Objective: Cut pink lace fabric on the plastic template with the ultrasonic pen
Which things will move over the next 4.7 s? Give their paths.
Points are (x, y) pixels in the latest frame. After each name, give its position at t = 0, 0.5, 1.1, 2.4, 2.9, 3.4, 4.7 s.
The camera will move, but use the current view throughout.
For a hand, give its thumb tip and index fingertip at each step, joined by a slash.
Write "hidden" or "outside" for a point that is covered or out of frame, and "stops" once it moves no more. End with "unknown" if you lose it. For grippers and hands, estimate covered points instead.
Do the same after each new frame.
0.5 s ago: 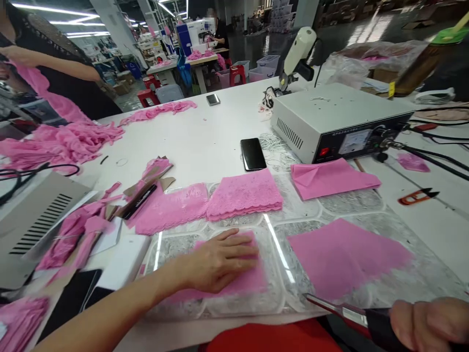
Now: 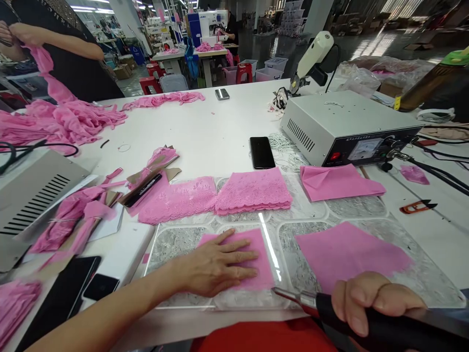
black ultrasonic cutting pen with metal tip: hidden (384, 328) (378, 320) (239, 305) (189, 312) (174, 314) (175, 305)
left hand: (238, 282)/(255, 276) (234, 282)/(252, 277) (236, 282)/(252, 276) (155, 304)/(188, 280) (167, 293)/(193, 268) (172, 288)/(198, 265) (176, 283)/(198, 261)

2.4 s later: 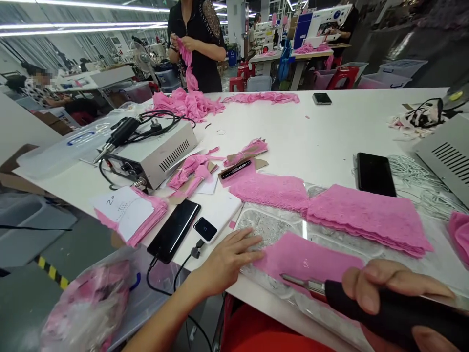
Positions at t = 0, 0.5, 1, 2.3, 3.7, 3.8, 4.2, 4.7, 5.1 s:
black ultrasonic cutting pen with metal tip: (396, 315) (348, 285) (330, 277) (321, 270) outside outside outside (428, 255) (393, 239)
left hand: (233, 257)/(265, 256) (241, 256)/(270, 249) (247, 254)/(277, 249) (250, 252)/(277, 245) (284, 258)/(302, 253) (284, 257)/(303, 252) (283, 255)/(303, 251) (278, 266)/(292, 257) (280, 270)/(289, 261)
right hand: (416, 318)/(393, 291) (351, 286)/(336, 264) (331, 284)/(318, 260) (315, 277)/(309, 257) outside outside outside (426, 243)/(416, 231) (376, 227)/(373, 217)

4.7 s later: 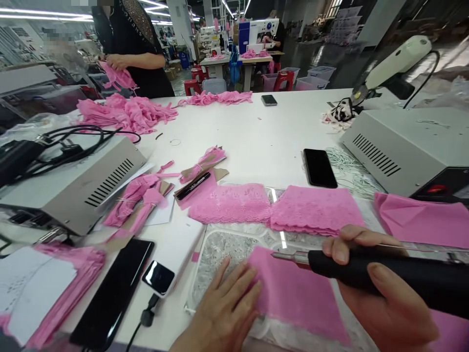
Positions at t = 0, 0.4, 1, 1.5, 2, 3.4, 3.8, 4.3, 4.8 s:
black ultrasonic cutting pen with metal tip: (377, 273) (347, 260) (339, 259) (340, 259) (330, 271) (302, 289) (289, 301) (279, 307) (312, 301)
left hand: (251, 303)/(263, 286) (253, 307)/(261, 291) (254, 307)/(260, 291) (254, 311)/(259, 293) (235, 330)/(241, 311) (220, 333)/(231, 316) stops
right hand: (373, 260)/(363, 244) (330, 246)/(326, 235) (326, 247)/(322, 236) (321, 245)/(320, 242) (316, 258)/(312, 250) (292, 276)/(292, 268) (284, 293)/(284, 282) (270, 299)/(267, 288) (295, 287)/(291, 274)

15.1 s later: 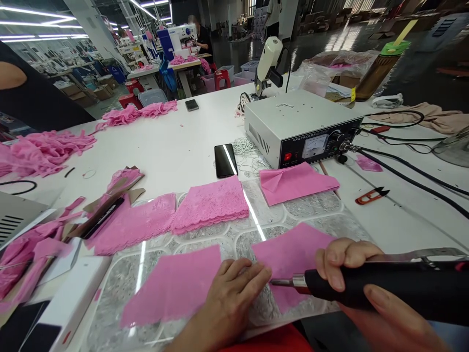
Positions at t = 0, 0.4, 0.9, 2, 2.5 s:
black ultrasonic cutting pen with metal tip: (375, 286) (380, 289) (391, 252) (416, 246) (427, 247)
left hand: (246, 284)/(270, 272) (247, 283)/(272, 271) (241, 277)/(264, 260) (265, 304)/(262, 259) (264, 309)/(262, 259)
right hand: (369, 280)/(352, 268) (365, 281)/(352, 275) (371, 238)/(366, 230) (390, 234)/(386, 225) (398, 232)/(396, 225)

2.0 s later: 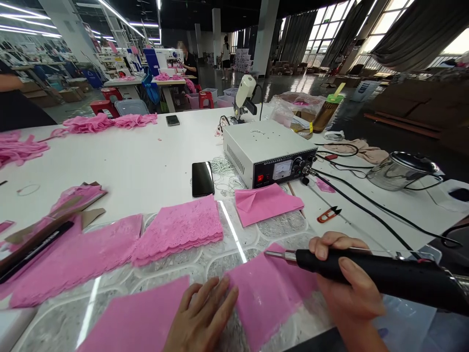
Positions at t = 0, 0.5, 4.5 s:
black ultrasonic cutting pen with metal tip: (361, 269) (368, 269) (468, 297)
left hand: (237, 348)/(235, 290) outside/(236, 290) outside/(267, 311)
right hand: (342, 258)/(338, 249) (348, 256)/(345, 249) (451, 276)/(460, 269)

